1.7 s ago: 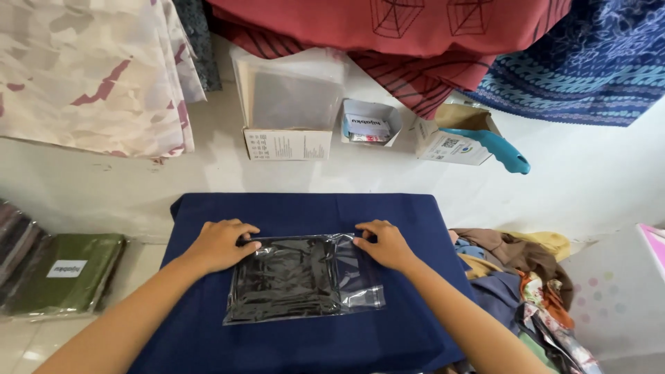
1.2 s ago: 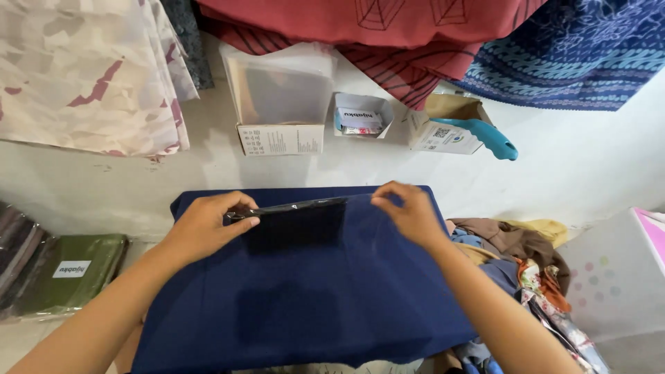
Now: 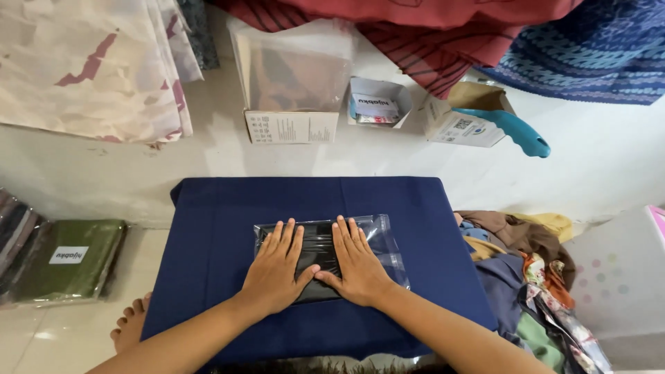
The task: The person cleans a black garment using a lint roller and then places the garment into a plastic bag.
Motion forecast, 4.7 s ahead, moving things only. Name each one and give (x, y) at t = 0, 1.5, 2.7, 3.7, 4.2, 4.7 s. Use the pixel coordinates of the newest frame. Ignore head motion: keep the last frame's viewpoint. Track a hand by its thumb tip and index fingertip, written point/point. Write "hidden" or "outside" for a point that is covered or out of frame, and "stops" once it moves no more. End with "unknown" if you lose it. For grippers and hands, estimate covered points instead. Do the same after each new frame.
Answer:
clear plastic bag with folded black garment: (315, 260) (315, 260) (314, 265) (359, 220) (350, 293) (330, 315)
left hand: (315, 267)/(297, 230) (320, 277)/(305, 239) (323, 260)/(314, 233) (343, 160)/(341, 159) (298, 207)/(294, 206) (290, 202)/(286, 197)
right hand: (319, 274)/(337, 226) (341, 271)/(347, 237) (391, 233)/(395, 231) (399, 205)/(415, 169) (398, 232)/(403, 230) (384, 244)/(390, 241)

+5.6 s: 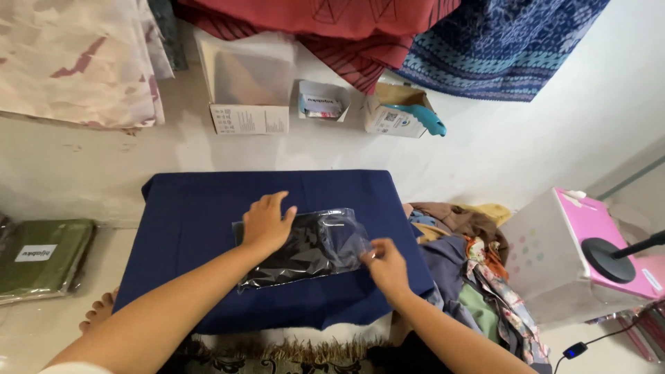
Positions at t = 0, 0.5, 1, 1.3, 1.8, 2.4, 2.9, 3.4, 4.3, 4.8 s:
white hijabku label card: (322, 102) (322, 102) (322, 102) (322, 102) (322, 102) (316, 110) (317, 105) (345, 152) (382, 217) (374, 202)
left hand: (293, 209)/(285, 196) (290, 250)/(274, 226) (291, 256)/(276, 227) (290, 256)/(276, 228) (281, 249)/(268, 227) (244, 226)/(237, 207) (242, 224)/(233, 206) (245, 226)/(236, 207) (306, 220)/(309, 198) (314, 242)/(320, 221)
right hand: (363, 256)/(372, 246) (295, 254)/(303, 220) (298, 256)/(310, 222) (297, 256)/(309, 224) (318, 129)/(314, 114) (312, 118)/(309, 101) (323, 110)/(319, 92) (329, 105)/(324, 98) (385, 227)/(383, 218) (361, 227)/(372, 204)

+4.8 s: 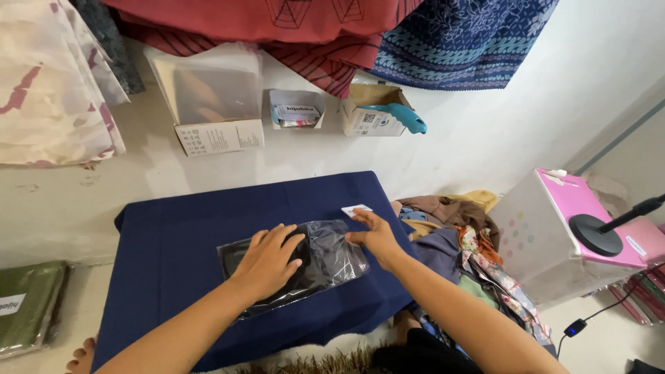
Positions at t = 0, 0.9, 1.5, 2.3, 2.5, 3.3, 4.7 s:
white hijabku label card: (356, 211) (362, 223) (346, 237) (342, 250) (330, 247) (315, 249) (300, 256)
left hand: (297, 262)/(302, 237) (300, 262)/(303, 243) (297, 262)/(299, 243) (294, 265)/(296, 246) (298, 268)/(298, 245) (313, 276)/(303, 246) (310, 277)/(295, 241)
right hand: (345, 238)/(355, 213) (362, 228)/(361, 225) (353, 247)/(359, 234) (351, 260)/(351, 257) (340, 257)/(343, 253) (325, 256)/(329, 256) (323, 241)/(314, 238)

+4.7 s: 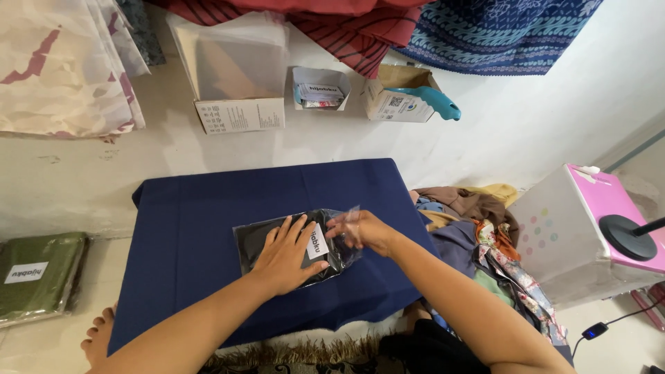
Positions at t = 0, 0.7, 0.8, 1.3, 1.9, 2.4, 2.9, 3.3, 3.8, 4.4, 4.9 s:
white hijabku label card: (316, 241) (317, 241) (317, 241) (311, 244) (306, 245) (303, 249) (298, 251) (295, 254) stops
left hand: (326, 263)/(312, 226) (328, 262)/(313, 228) (328, 262)/(313, 228) (329, 262)/(313, 224) (313, 258)/(293, 223) (312, 276)/(292, 231) (312, 275)/(293, 230) (312, 275)/(292, 231) (312, 271)/(292, 229) (309, 275)/(292, 230) (300, 262)/(280, 221)
right hand: (340, 227)/(330, 223) (340, 219)/(329, 218) (341, 219)/(330, 217) (337, 219)/(328, 214) (335, 218)/(328, 215) (332, 218)/(324, 219) (326, 222)/(323, 218) (321, 223)/(319, 221) (349, 206)/(337, 213) (376, 237)/(374, 237) (294, 260)/(295, 221)

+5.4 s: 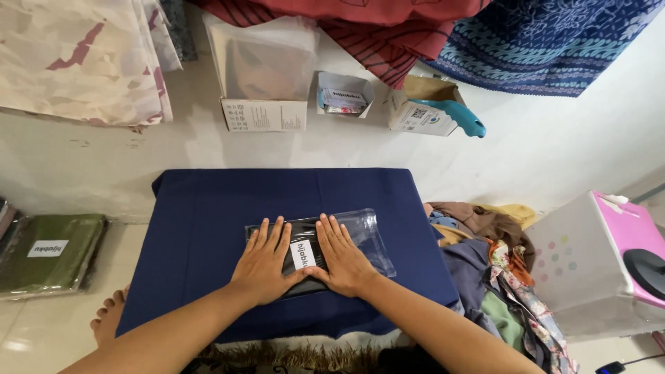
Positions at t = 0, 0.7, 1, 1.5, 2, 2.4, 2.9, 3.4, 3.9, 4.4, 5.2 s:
clear plastic bag with folded black garment: (309, 256) (307, 277) (304, 284) (298, 282) (313, 187) (304, 250) (310, 249) (308, 242) (309, 241) (305, 242) (301, 237)
white hijabku label card: (302, 255) (307, 275) (309, 282) (305, 283) hidden hidden hidden hidden hidden hidden hidden
left hand: (310, 270)/(287, 226) (307, 271)/(277, 253) (294, 224)/(280, 230) (291, 224)/(290, 225) (272, 194)/(269, 187) (269, 307)/(272, 293) (278, 302)/(272, 302) (272, 281)/(274, 288) (273, 277)/(270, 287) (313, 239)/(296, 218) (304, 232)/(298, 210)
right hand: (306, 271)/(318, 223) (329, 254)/(333, 212) (375, 230)/(380, 244) (348, 241)/(351, 244) (360, 187)/(368, 186) (351, 286)/(347, 282) (360, 287)/(356, 287) (350, 262)/(347, 267) (350, 260)/(350, 264) (348, 262)/(348, 265) (306, 230)/(310, 202)

